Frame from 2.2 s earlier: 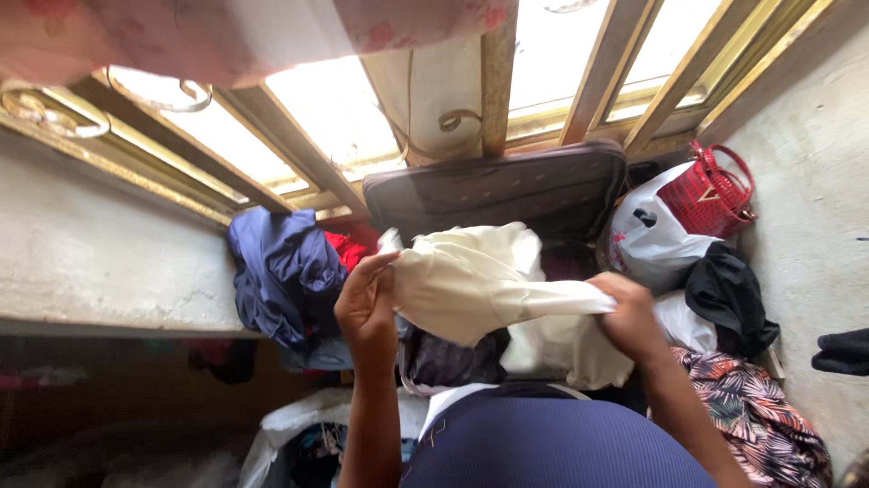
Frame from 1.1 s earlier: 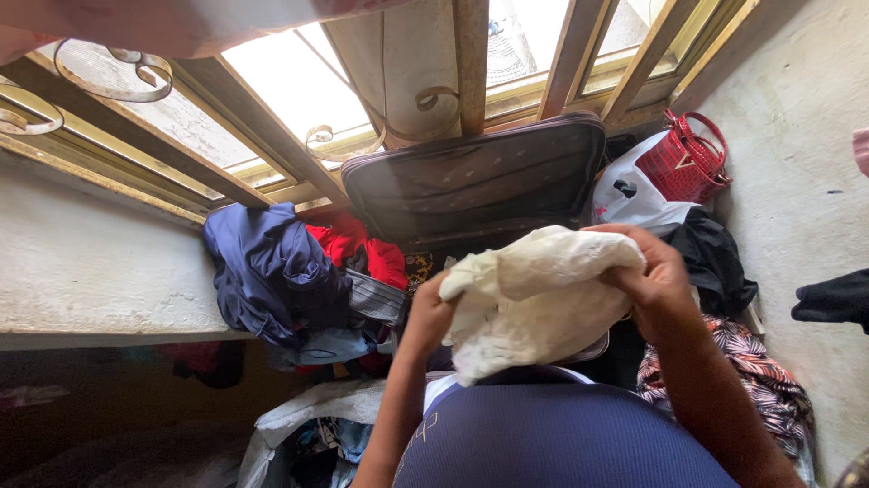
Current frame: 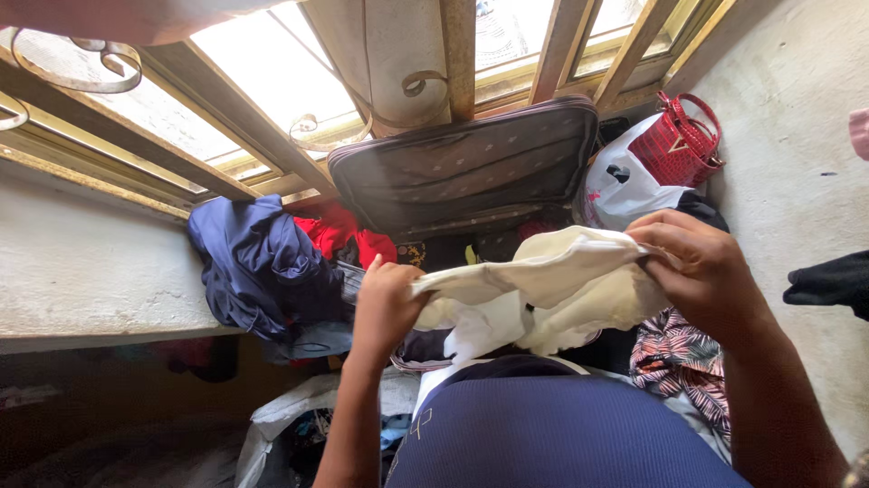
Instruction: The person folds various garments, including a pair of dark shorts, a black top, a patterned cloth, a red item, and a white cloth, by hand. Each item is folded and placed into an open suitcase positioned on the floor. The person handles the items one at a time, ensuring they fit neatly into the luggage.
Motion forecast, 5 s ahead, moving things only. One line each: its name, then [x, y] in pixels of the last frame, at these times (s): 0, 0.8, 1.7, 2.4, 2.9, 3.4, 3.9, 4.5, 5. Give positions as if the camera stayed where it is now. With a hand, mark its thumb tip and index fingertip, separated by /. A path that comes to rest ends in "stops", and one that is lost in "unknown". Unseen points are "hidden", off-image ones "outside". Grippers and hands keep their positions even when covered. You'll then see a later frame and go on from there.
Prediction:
white cloth garment: [536, 285] [537, 303] [507, 209] [507, 271] [510, 223] [526, 285] [537, 284] [523, 346] [508, 342]
left hand: [439, 288]/[427, 279] [361, 303]/[376, 295] [480, 240]/[495, 210] [480, 226]/[483, 205] [498, 259]/[502, 194] [502, 304]/[511, 242] [503, 376]/[518, 336] [495, 366]/[507, 342] [466, 333]/[482, 317]
right hand: [644, 261]/[627, 237] [699, 296]/[671, 288] [541, 231]/[554, 194] [528, 240]/[512, 239] [543, 231]/[523, 214] [524, 321]/[504, 280] [552, 263]/[543, 262] [531, 323]/[504, 330] [589, 379]/[538, 357]

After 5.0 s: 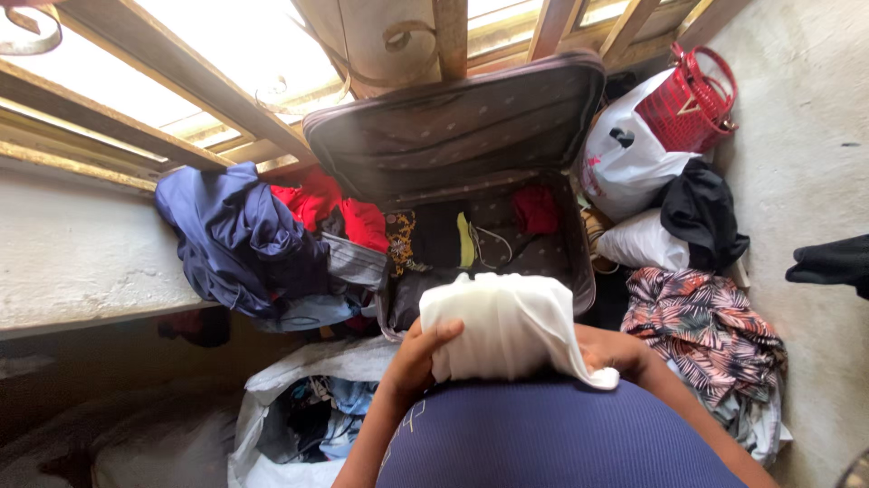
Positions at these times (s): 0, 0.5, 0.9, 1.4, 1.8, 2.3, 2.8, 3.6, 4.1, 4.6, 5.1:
white cloth garment: [500, 325] [490, 302] [491, 297] [493, 290] [474, 263] [509, 294] [514, 285] [542, 326] [580, 367] [571, 309] [487, 251]
left hand: [455, 324]/[473, 302] [445, 302]/[464, 278] [425, 278]/[440, 271] [486, 315]/[475, 285] [482, 290]/[460, 260] [488, 305]/[491, 282] [461, 290]/[472, 288] [513, 326]/[512, 308] [546, 354]/[557, 337] [599, 318]/[583, 240] [519, 230]/[509, 219]
right hand: [583, 360]/[532, 336] [551, 301]/[528, 304] [565, 285]/[541, 285] [565, 263]/[540, 267] [509, 305]/[511, 252] [529, 322]/[526, 281] [531, 304]/[528, 293] [569, 338]/[553, 330] [610, 376]/[599, 354] [597, 298]/[630, 267] [522, 224]/[525, 199]

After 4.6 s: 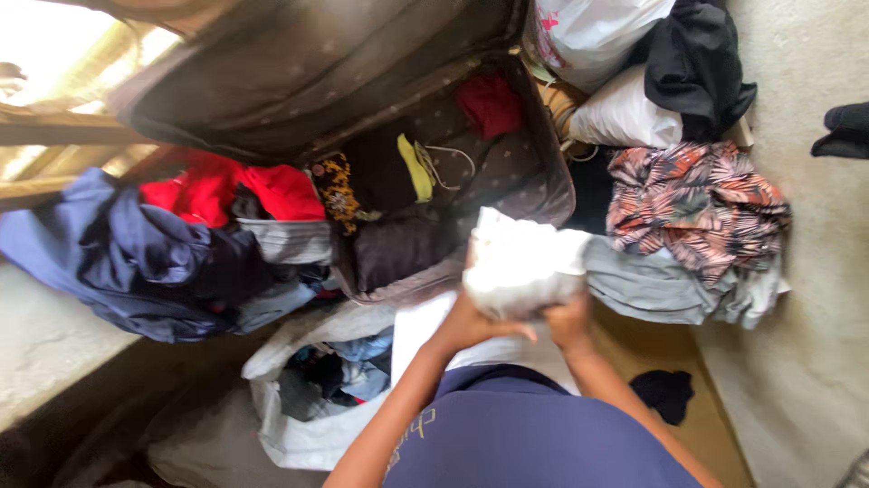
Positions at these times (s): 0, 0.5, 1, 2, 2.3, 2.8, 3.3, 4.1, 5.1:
white cloth garment: [525, 263] [433, 203] [427, 175] [433, 170] [430, 169] [430, 159] stops
orange and black leaf-patterned garment: [695, 206] [695, 206] [695, 206] [695, 206] [695, 206] [695, 206] [695, 206] [695, 206] [769, 280]
left hand: [526, 338]/[495, 248] [443, 206]/[430, 191] [413, 155]/[406, 148] [395, 158]/[384, 134] [397, 171]/[381, 152] [392, 193]/[403, 187] [479, 253]/[497, 250] [659, 346]/[665, 342] [678, 320]/[668, 304]
right hand: [529, 295]/[564, 246] [448, 190]/[446, 158] [436, 165]/[433, 138] [405, 166]/[402, 137] [403, 168]/[403, 134] [458, 172]/[446, 162] [575, 263]/[561, 244] [709, 348]/[695, 339] outside

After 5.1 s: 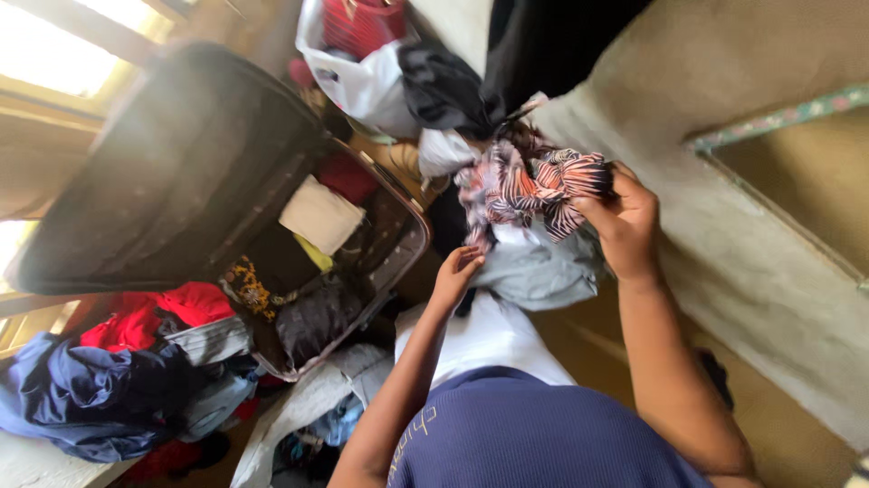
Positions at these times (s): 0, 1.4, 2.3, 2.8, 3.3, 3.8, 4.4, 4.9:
orange and black leaf-patterned garment: [530, 187] [229, 269] [249, 345] [224, 322] [170, 323] [203, 321] [212, 323] [238, 288]
left hand: [482, 259]/[477, 249] outside [131, 361]/[151, 339] outside outside outside [37, 454]/[51, 435] outside
right hand: [576, 198]/[575, 181] outside outside [84, 430]/[26, 380] outside outside [39, 447]/[45, 454] [13, 398]/[41, 379]

